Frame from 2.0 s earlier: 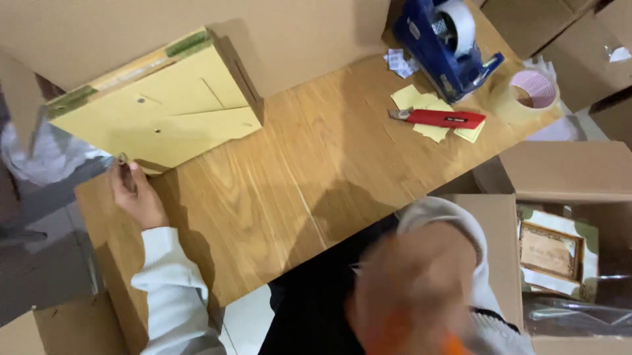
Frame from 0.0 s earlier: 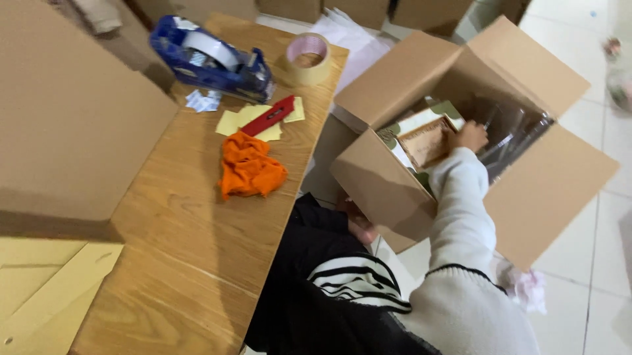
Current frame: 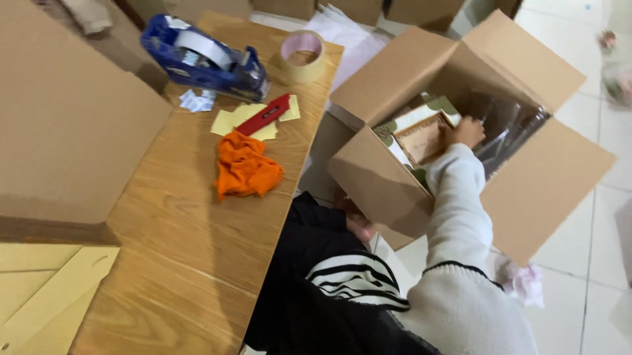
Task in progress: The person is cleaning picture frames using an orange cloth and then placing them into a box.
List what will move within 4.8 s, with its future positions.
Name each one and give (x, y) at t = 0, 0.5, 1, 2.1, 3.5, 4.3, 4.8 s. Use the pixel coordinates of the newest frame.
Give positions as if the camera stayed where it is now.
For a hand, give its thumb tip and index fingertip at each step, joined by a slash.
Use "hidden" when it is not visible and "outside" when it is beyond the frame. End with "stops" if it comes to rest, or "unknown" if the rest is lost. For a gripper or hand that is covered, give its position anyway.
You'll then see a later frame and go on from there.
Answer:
orange cloth: (246, 169) (246, 169) (246, 169) (246, 169) (246, 169) (225, 181) (192, 230)
green and white picture frame with yellow back: (425, 140) (419, 133) (364, 146) (188, 282) (173, 281) (159, 295) (163, 296)
right hand: (440, 126)/(465, 123) (432, 118)/(456, 102) (390, 146)/(420, 148) (224, 204)/(220, 193) (205, 200)/(199, 199) (212, 181)/(205, 176) (197, 242)/(171, 223)

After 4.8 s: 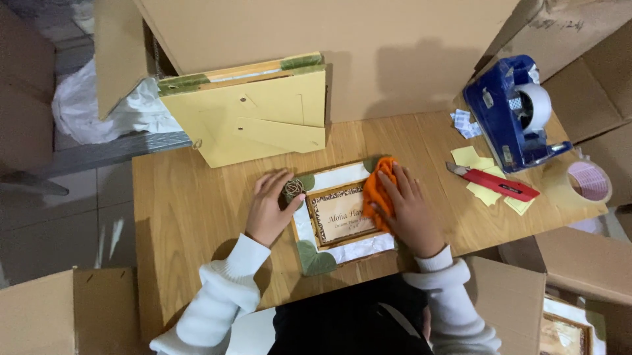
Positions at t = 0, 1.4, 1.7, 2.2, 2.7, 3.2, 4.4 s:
orange cloth: (380, 192) (408, 174) (387, 181) (411, 200) (398, 216) (371, 193) (295, 224)
green and white picture frame with yellow back: (346, 214) (357, 218) stops
left hand: (303, 196)/(292, 173) (306, 201)/(288, 183) (308, 202)/(288, 186) (308, 204)/(296, 185) (306, 204)/(296, 184) (305, 206)/(296, 184) (276, 179)/(288, 179)
right hand: (374, 202)/(379, 174) (412, 169)/(407, 172) (384, 181)/(382, 165) (418, 188)/(417, 172) (404, 228)/(402, 206) (370, 200)/(371, 178) (297, 232)/(298, 228)

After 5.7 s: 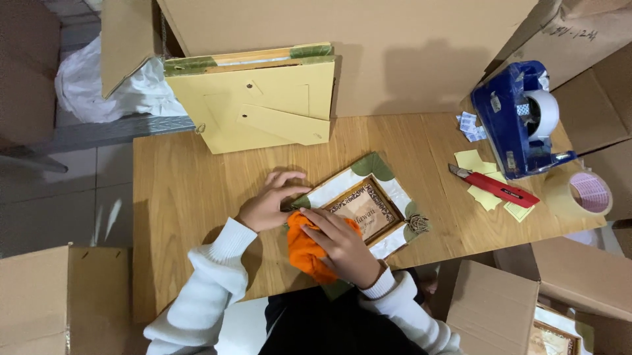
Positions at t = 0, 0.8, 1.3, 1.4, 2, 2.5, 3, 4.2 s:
orange cloth: (311, 247) (310, 255) (352, 242) (371, 231) (322, 240) (394, 216) (407, 190) (322, 201)
green and white picture frame with yellow back: (355, 218) (348, 207) (342, 201) stops
left hand: (302, 213)/(310, 194) (309, 212)/(312, 180) (301, 194)/(304, 170) (301, 194)/(304, 169) stops
right hand: (318, 240)/(301, 224) (306, 251)/(300, 244) (352, 250)/(339, 236) (381, 239)/(368, 227) (329, 247)/(310, 228) (399, 226)/(395, 200) (406, 195)/(411, 168) (324, 222)/(308, 202)

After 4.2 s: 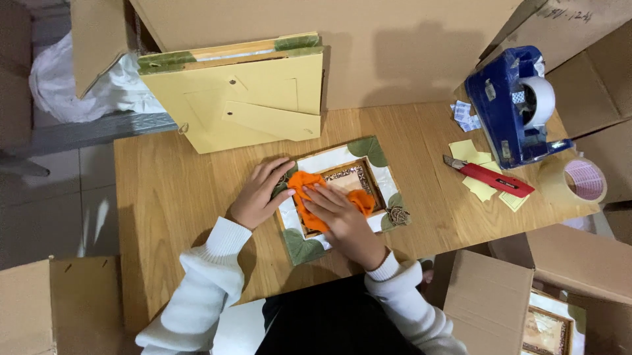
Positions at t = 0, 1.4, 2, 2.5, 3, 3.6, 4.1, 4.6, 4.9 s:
orange cloth: (316, 199) (310, 202) (340, 210) (367, 160) (379, 204) (358, 181) (313, 201) (355, 177) (311, 190)
left hand: (293, 190)/(297, 162) (284, 179)/(296, 163) stops
right hand: (320, 220)/(302, 201) (323, 215)/(300, 206) (345, 228)/(337, 225) (383, 182)/(368, 167) (394, 225)/(381, 210) (348, 191)/(342, 175) (326, 220)/(300, 211) (351, 195)/(344, 181) (312, 203)/(300, 193)

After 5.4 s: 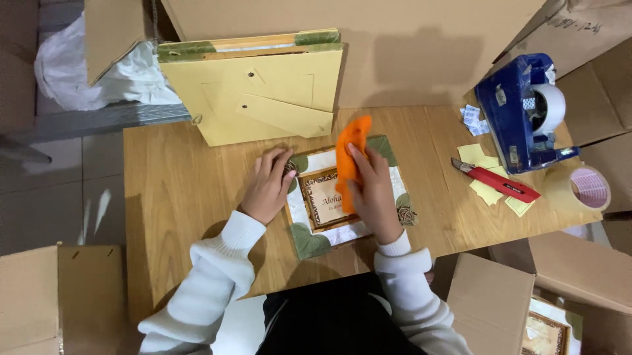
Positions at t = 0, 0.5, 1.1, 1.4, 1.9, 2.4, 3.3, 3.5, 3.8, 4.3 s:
orange cloth: (352, 161) (312, 191) (349, 211) (405, 174) (384, 166) (391, 177) (319, 195) (349, 219) (371, 178) (313, 211)
right hand: (352, 180)/(347, 151) (330, 210)/(302, 199) (360, 219)/(352, 223) (417, 186)/(406, 182) (387, 192)/(381, 181) (399, 182)/(395, 175) (330, 208)/(315, 213) (358, 210)/(342, 205) (382, 190)/(377, 179) (320, 227)/(311, 217)

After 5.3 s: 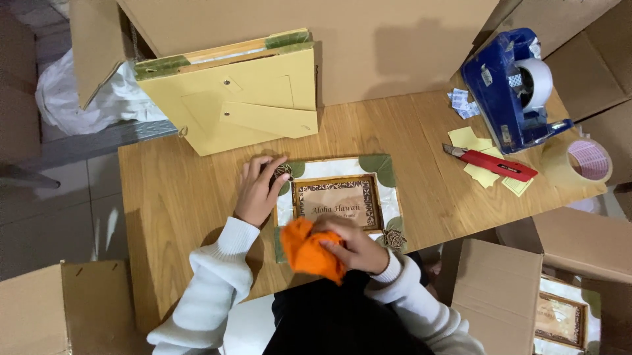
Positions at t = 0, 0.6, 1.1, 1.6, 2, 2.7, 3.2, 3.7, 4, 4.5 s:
orange cloth: (312, 250) (432, 222) (410, 202) (433, 185) (431, 186) (406, 206) (399, 156) (336, 179) (383, 152) (347, 193)
green and white picture frame with yellow back: (336, 207) (339, 206) (344, 206) (354, 231) (341, 214) (320, 211) (349, 228) (334, 215) (326, 221) (329, 216)
left hand: (286, 174)/(285, 158) (287, 177)/(283, 156) (387, 275)/(381, 226) (375, 276)/(383, 268) (284, 240)/(288, 247) (273, 239)/(281, 235) (255, 235)/(281, 213) (288, 234)/(273, 213) (288, 241)/(277, 220) (287, 237)/(277, 217)
right hand: (318, 244)/(312, 240) (448, 238)/(444, 219) (402, 218)/(397, 194) (426, 201)/(423, 183) (425, 201)/(424, 182) (408, 206)/(399, 194) (400, 157)/(403, 155) (339, 195)/(335, 173) (369, 178)/(372, 149) (346, 226)/(338, 207)

